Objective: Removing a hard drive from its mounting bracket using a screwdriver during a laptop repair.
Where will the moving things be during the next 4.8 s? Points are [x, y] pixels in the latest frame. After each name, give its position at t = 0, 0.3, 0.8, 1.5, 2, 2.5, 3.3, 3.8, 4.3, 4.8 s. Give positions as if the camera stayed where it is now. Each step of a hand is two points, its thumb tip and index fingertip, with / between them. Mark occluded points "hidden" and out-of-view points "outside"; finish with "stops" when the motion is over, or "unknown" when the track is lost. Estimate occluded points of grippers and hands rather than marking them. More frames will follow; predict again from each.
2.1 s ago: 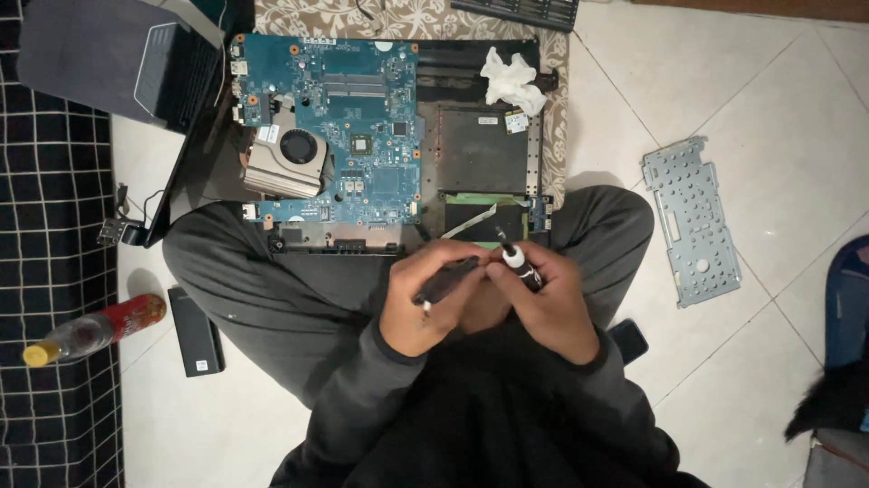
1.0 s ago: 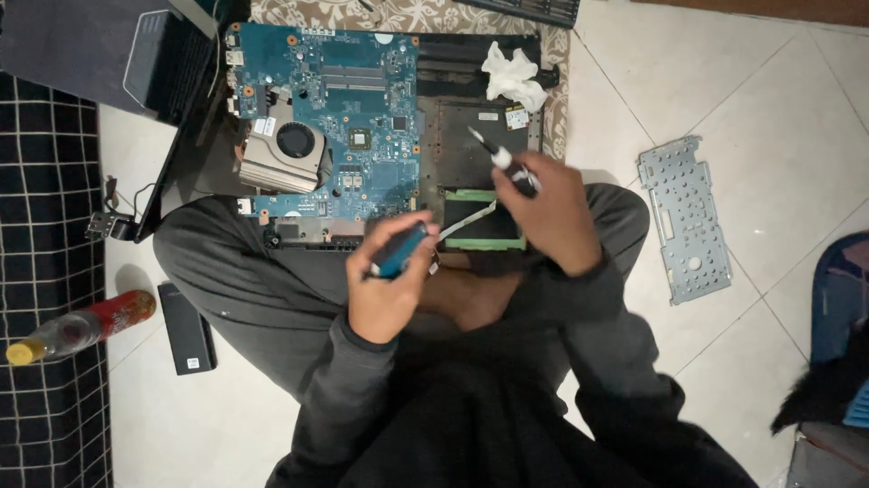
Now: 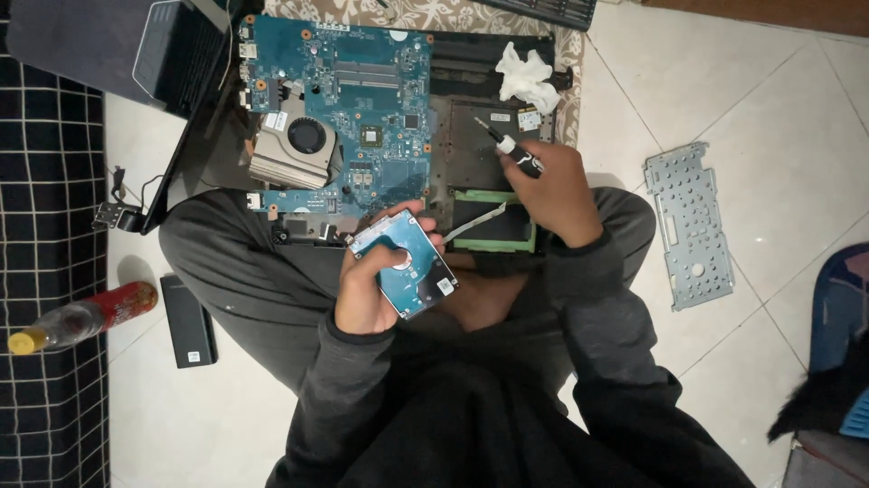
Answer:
black and white screwdriver: [515, 152] [522, 160] [502, 231] [490, 303] [491, 304] [487, 307] [493, 322] [504, 330] [502, 321] [496, 293]
hard drive with blue circuit board: [405, 263] [416, 262] [424, 262] [433, 272] [432, 268] [431, 268] [415, 290] [428, 291] [422, 281] [415, 270]
left hand: [405, 256]/[412, 202] [417, 255]/[415, 209] [428, 257]/[420, 218] [421, 275]/[417, 198] [420, 277]/[419, 204] [423, 279]/[415, 202] [420, 300]/[445, 246] [433, 299]/[452, 243] [427, 287]/[440, 233] [415, 268]/[429, 215]
right hand: [507, 159]/[510, 167] [508, 159]/[506, 167] [479, 248]/[476, 232] [488, 325]/[482, 289] [491, 327]/[482, 293] [491, 330]/[482, 296] [516, 311]/[466, 325] [524, 335]/[486, 331] [496, 343]/[483, 301] [490, 308]/[486, 275]

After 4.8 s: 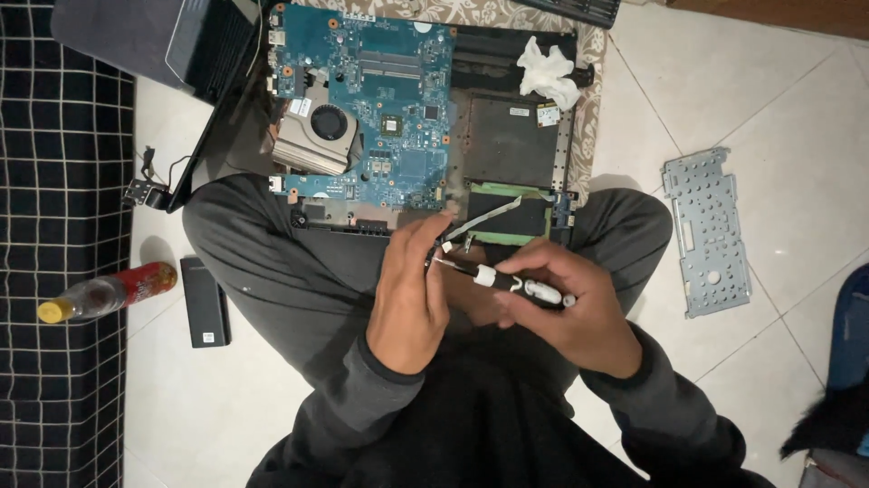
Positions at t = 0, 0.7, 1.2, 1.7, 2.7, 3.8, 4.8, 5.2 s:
left hand: [433, 253]/[450, 202] [429, 259]/[447, 206] [435, 261]/[449, 211] [427, 258]/[441, 206] [434, 265]/[448, 215] [446, 270]/[454, 210] [442, 270]/[453, 211] [432, 273]/[459, 215]
right hand: [504, 298]/[501, 265] [488, 303]/[503, 269] [499, 299]/[515, 275] [495, 298]/[503, 271] [508, 290]/[493, 282] [530, 269]/[516, 305] [503, 302]/[514, 279] [526, 301]/[541, 279]

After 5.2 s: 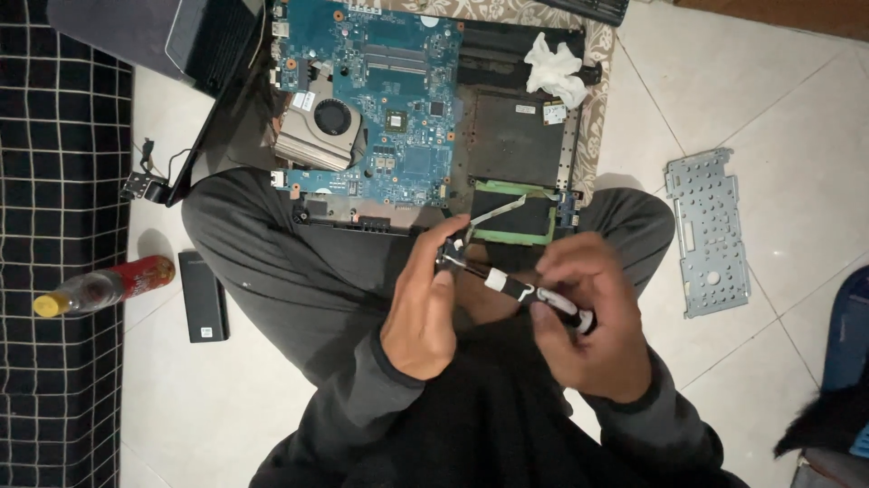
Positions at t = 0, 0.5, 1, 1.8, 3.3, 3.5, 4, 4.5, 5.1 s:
black and white screwdriver: [523, 293] [543, 255] [508, 177] [478, 167] [463, 153] [465, 148] [473, 154] [535, 139] [587, 151]
hard drive with blue circuit board: [447, 258] [490, 299] [489, 288] [482, 285] [479, 285] [478, 284] [478, 285] [461, 262] [474, 254]
left hand: [434, 271]/[462, 212] [469, 284]/[505, 224] [457, 278]/[482, 213] [448, 277]/[468, 210] [452, 280]/[476, 206] [450, 279]/[477, 205] [452, 280]/[478, 207] [447, 253]/[463, 188] [471, 255]/[503, 177]
right hand: [529, 301]/[545, 279] [524, 272]/[629, 208] [502, 187]/[575, 118] [459, 177]/[529, 95] [459, 146]/[512, 73] [464, 141]/[514, 73] [473, 138]/[528, 72] [555, 119]/[629, 65] [621, 139]/[663, 114]

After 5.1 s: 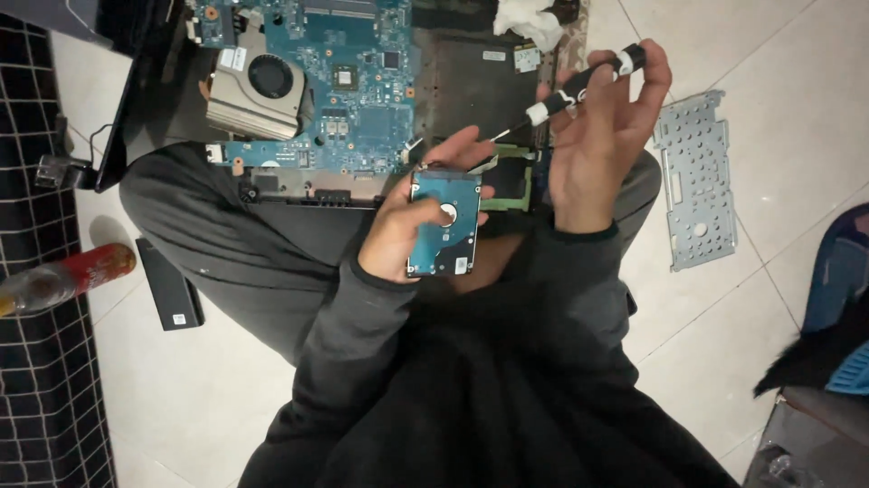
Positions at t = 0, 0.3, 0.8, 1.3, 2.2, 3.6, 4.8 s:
black and white screwdriver: [565, 98] [563, 102] [562, 103] [599, 133] [541, 133] [528, 114] [537, 210]
hard drive with blue circuit board: [444, 224] [446, 224] [448, 225] [443, 227] [420, 231] [395, 221] [410, 220]
left hand: [440, 225]/[471, 135] [445, 226]/[476, 139] [446, 226]/[480, 142] [441, 230]/[477, 150] [417, 229]/[445, 156] [374, 204]/[407, 138] [371, 232]/[343, 147]
right hand: [601, 80]/[649, 47] [599, 86]/[643, 52] [596, 89]/[643, 55] [623, 98]/[662, 57] [507, 130]/[503, 127] [500, 101]/[495, 87] [482, 194]/[477, 188]

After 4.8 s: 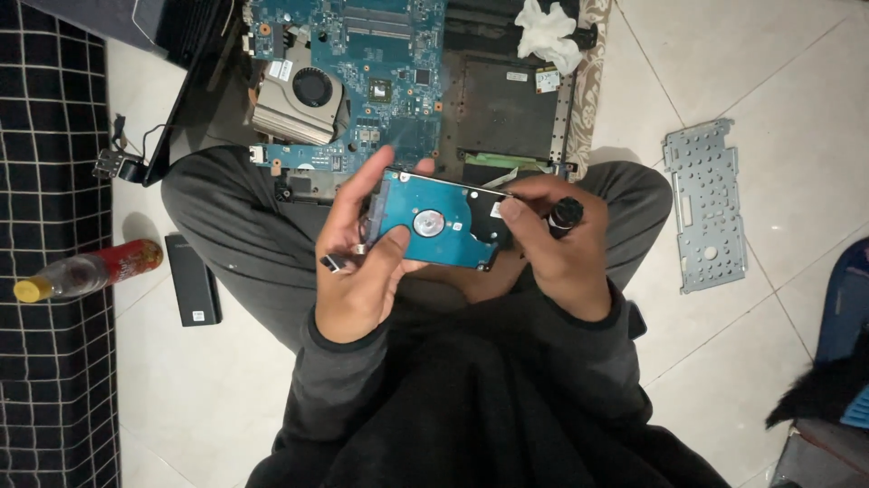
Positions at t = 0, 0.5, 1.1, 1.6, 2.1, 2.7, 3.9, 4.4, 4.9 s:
black and white screwdriver: [561, 220] [556, 219] [558, 225] [530, 219] [631, 247] [496, 283] [490, 292] [506, 311] [498, 294]
hard drive with blue circuit board: [440, 222] [427, 223] [440, 264] [465, 281] [435, 253] [423, 245] [416, 243] [433, 243] [432, 232]
left hand: [406, 231]/[383, 151] [421, 243]/[379, 143] [250, 265]/[362, 275] [438, 270]/[499, 243] [407, 292]/[452, 187] [413, 288]/[429, 185] [419, 275]/[423, 193] [431, 283]/[447, 199] [437, 253]/[444, 190]
right hand: [508, 202]/[504, 197] [501, 209]/[499, 203] [504, 224]/[500, 225] [490, 221]/[485, 232] [720, 221]/[629, 216] [502, 304]/[490, 276] [499, 311]/[484, 284] [516, 301]/[467, 329] [486, 304]/[461, 259]

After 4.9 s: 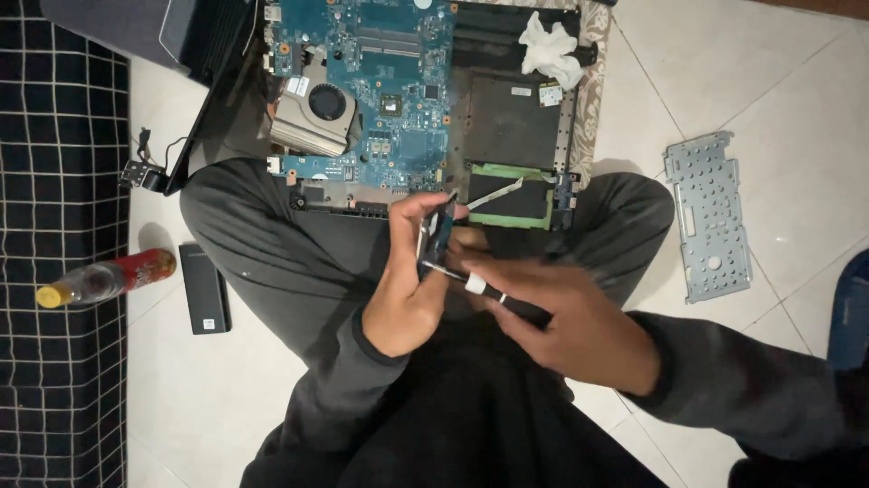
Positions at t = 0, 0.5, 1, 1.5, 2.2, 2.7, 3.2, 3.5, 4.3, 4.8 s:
black and white screwdriver: [500, 297] [488, 225] [486, 175] [473, 162] [471, 162] [487, 163] [518, 184] [534, 204] [550, 230] [546, 225]
hard drive with blue circuit board: [436, 237] [421, 195] [434, 194] [442, 206] [447, 210] [451, 210] [443, 212] [451, 216] stops
left hand: [441, 258]/[448, 197] [424, 233]/[420, 155] [431, 235]/[421, 126] [427, 258]/[421, 136] [437, 264]/[427, 139] [438, 268]/[432, 142] [453, 281]/[420, 150] [461, 286]/[428, 160] stops
right hand: [488, 307]/[465, 263] [475, 239]/[480, 225] [547, 126]/[593, 154] [470, 157]/[579, 92] [494, 169]/[534, 114] [474, 222]/[573, 113] [519, 204]/[635, 135] [551, 210]/[666, 162] [602, 250]/[693, 202] [579, 239]/[683, 207]

